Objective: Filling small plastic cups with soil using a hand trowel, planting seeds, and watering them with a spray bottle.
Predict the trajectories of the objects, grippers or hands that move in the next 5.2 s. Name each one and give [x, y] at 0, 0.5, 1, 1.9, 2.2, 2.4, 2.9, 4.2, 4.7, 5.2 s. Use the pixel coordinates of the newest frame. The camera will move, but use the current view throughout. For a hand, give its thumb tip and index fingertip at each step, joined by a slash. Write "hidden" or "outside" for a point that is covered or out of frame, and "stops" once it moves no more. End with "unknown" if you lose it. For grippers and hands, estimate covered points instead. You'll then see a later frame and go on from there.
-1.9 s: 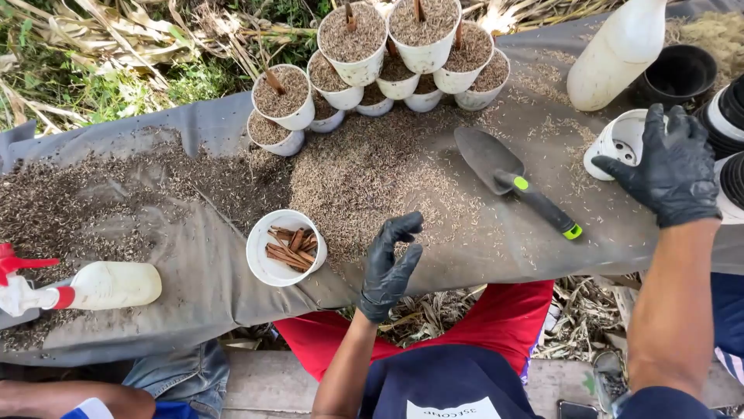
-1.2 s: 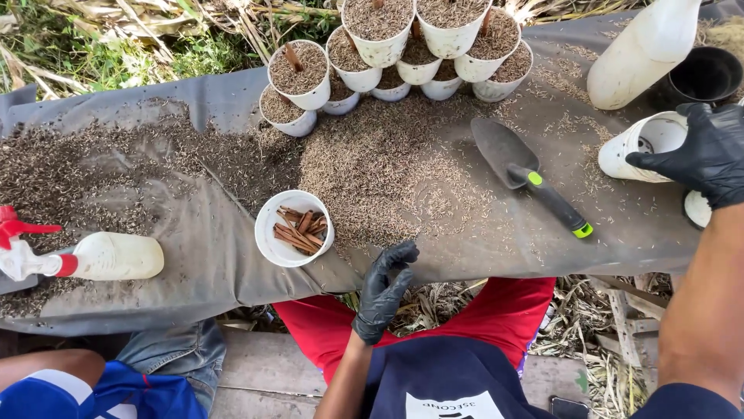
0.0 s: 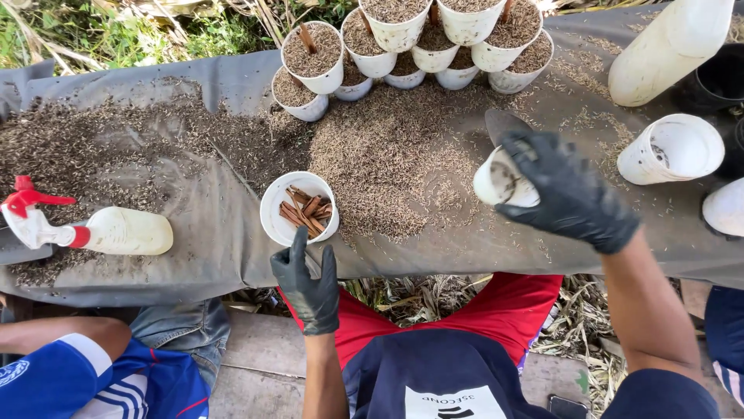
white plastic cup with drainage holes: [507, 179] [457, 195] [446, 191] [428, 195] [428, 195] [428, 195] [428, 195] [388, 166] [404, 156] [457, 193]
white cup of brown cuttings: [299, 209] [262, 239] [248, 249] [241, 251] stops
hand trowel with black and green handle: [511, 134] [511, 134] [511, 134] [511, 134] [538, 173] [535, 148] [427, 147] [505, 116] [434, 101] [581, 147]
left hand: [325, 247]/[300, 229] [279, 266]/[267, 267] [259, 275]/[250, 274] [348, 260]/[337, 238] [333, 191]/[315, 160] [343, 142]/[321, 120] [378, 141]/[380, 122] [410, 185]/[353, 127] [428, 171]/[369, 125] [476, 220]/[432, 162]
right hand: [497, 212]/[499, 136] [448, 221]/[442, 166] [434, 217]/[430, 164] [479, 194]/[511, 146] [539, 189]/[550, 168] [544, 148]/[550, 140] [433, 158]/[438, 148] [522, 126]/[510, 105] [447, 84]/[458, 97] [595, 156]/[581, 144]

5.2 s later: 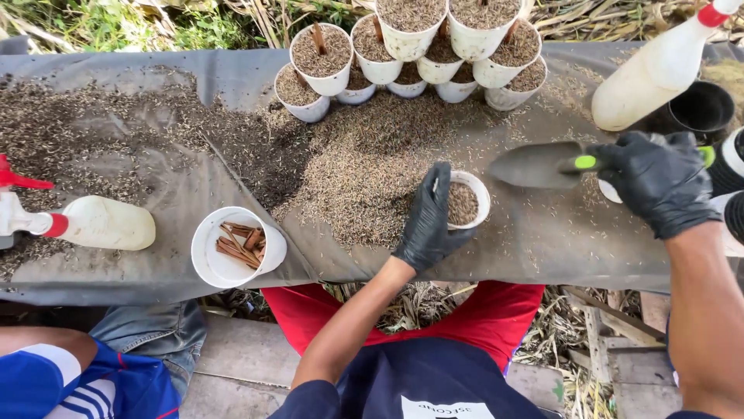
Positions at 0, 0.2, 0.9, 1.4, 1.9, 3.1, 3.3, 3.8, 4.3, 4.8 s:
white plastic cup with drainage holes: [462, 200] [464, 203] [464, 203] [466, 197] [450, 181] [451, 209] stops
hand trowel with black and green handle: [579, 163] [543, 156] [470, 150] [559, 151] [519, 151] [534, 182] stops
left hand: [478, 227]/[443, 168] [473, 239]/[433, 170] [418, 193]/[392, 142] [481, 221]/[447, 164] [473, 194]/[426, 147] [463, 242]/[445, 189] [448, 242]/[441, 208] [368, 259]/[369, 239] [297, 262]/[267, 233] [269, 258]/[248, 235]
right hand: [590, 172]/[577, 160] [556, 159]/[547, 144] [481, 160]/[488, 154] [576, 157]/[569, 135] [544, 140]/[532, 149] [544, 187]/[552, 169] [485, 218]/[484, 194] [478, 225]/[475, 204] [489, 229]/[492, 211] [483, 233]/[491, 212]

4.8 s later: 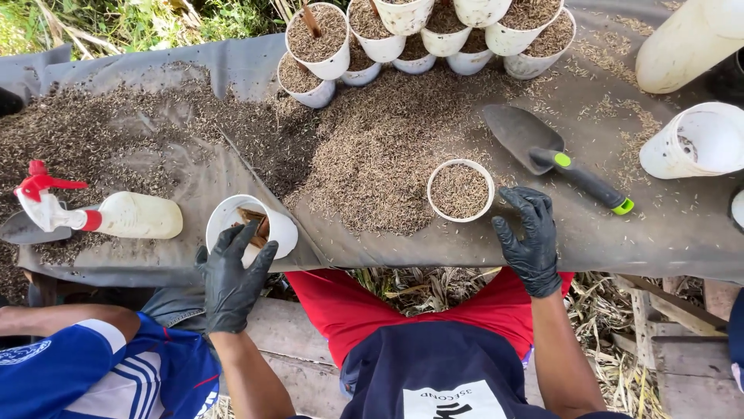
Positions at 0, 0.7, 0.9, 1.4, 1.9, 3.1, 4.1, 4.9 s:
white plastic cup with drainage holes: [460, 191] [460, 191] [460, 191] [460, 191] [460, 191] [450, 184] [419, 184] [427, 183]
brown stick cutting: hidden [230, 224] [227, 226] [221, 211] [224, 223] [197, 238] [441, 174] [429, 173]
left hand: [276, 243]/[258, 221] [262, 242]/[242, 218] [258, 242]/[241, 221] [249, 230]/[237, 204] [246, 238]/[238, 218] [244, 252]/[217, 224] [412, 214]/[395, 170] [428, 213]/[403, 159]
right hand: [495, 215]/[503, 192] [476, 223]/[506, 183] [472, 221]/[502, 182] [475, 212]/[498, 177] [478, 218]/[500, 182] [432, 213]/[474, 163] [433, 170]/[435, 163] [412, 169]/[413, 168]

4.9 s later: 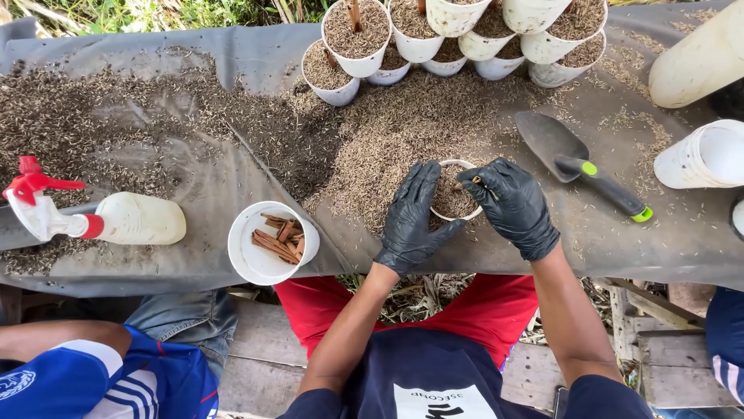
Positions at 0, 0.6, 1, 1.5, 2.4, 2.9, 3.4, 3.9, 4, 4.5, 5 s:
left hand: [465, 222]/[440, 166] [464, 222]/[442, 165] [464, 222]/[442, 167] [463, 223]/[444, 169] [462, 223]/[444, 169] [458, 227]/[455, 183] [467, 233]/[460, 177] [463, 225]/[460, 177] [460, 221]/[457, 180] [462, 226]/[460, 184] [467, 209]/[446, 163]
right hand: [460, 179]/[461, 177] [454, 186]/[457, 183] [453, 184]/[461, 183] [456, 189]/[461, 187] [455, 205]/[463, 178] [467, 222]/[469, 192] [462, 215]/[452, 174] [456, 224]/[459, 185] [456, 224]/[455, 182] [462, 224]/[452, 176] [457, 222]/[450, 176]

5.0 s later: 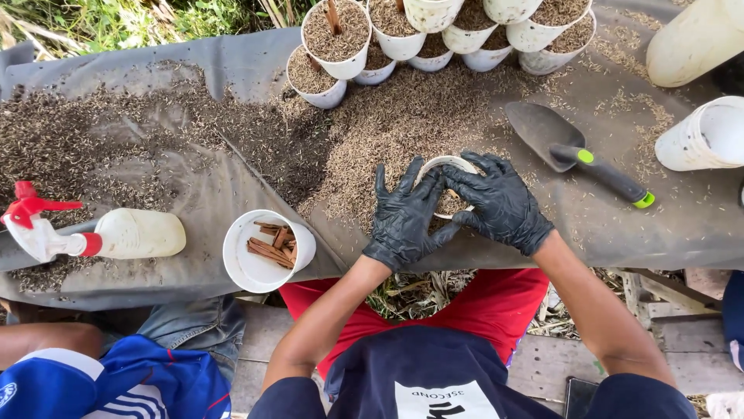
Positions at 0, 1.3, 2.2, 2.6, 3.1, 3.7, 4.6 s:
left hand: [457, 209]/[434, 164] [449, 223]/[441, 204] [447, 225]/[438, 214] [451, 223]/[449, 192] [450, 227]/[445, 197] [455, 223]/[440, 177] [456, 229]/[452, 178]
right hand: [449, 222]/[440, 176] [460, 218]/[469, 196] [454, 215]/[462, 210] [454, 222]/[451, 204] [449, 217]/[443, 204] [454, 225]/[457, 187] [459, 222]/[448, 177]

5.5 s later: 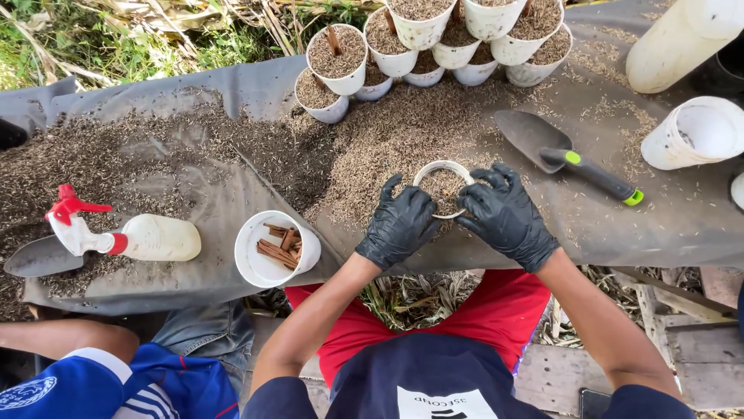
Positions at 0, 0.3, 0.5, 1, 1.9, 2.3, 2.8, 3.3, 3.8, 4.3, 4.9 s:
left hand: [440, 224]/[432, 209] [438, 217]/[430, 213] [435, 210]/[430, 210] [442, 222]/[433, 216] [445, 225]/[436, 187] [404, 196]/[426, 180] [444, 223]/[439, 202] [445, 220]/[436, 202] [449, 221]/[438, 173] stops
right hand: [451, 221]/[459, 201] [449, 216]/[461, 209] [452, 217]/[462, 209] [442, 222]/[454, 211] [452, 229]/[447, 200] [449, 218]/[444, 203] [441, 224]/[448, 206] [442, 220]/[448, 209] [454, 223]/[444, 184] stops

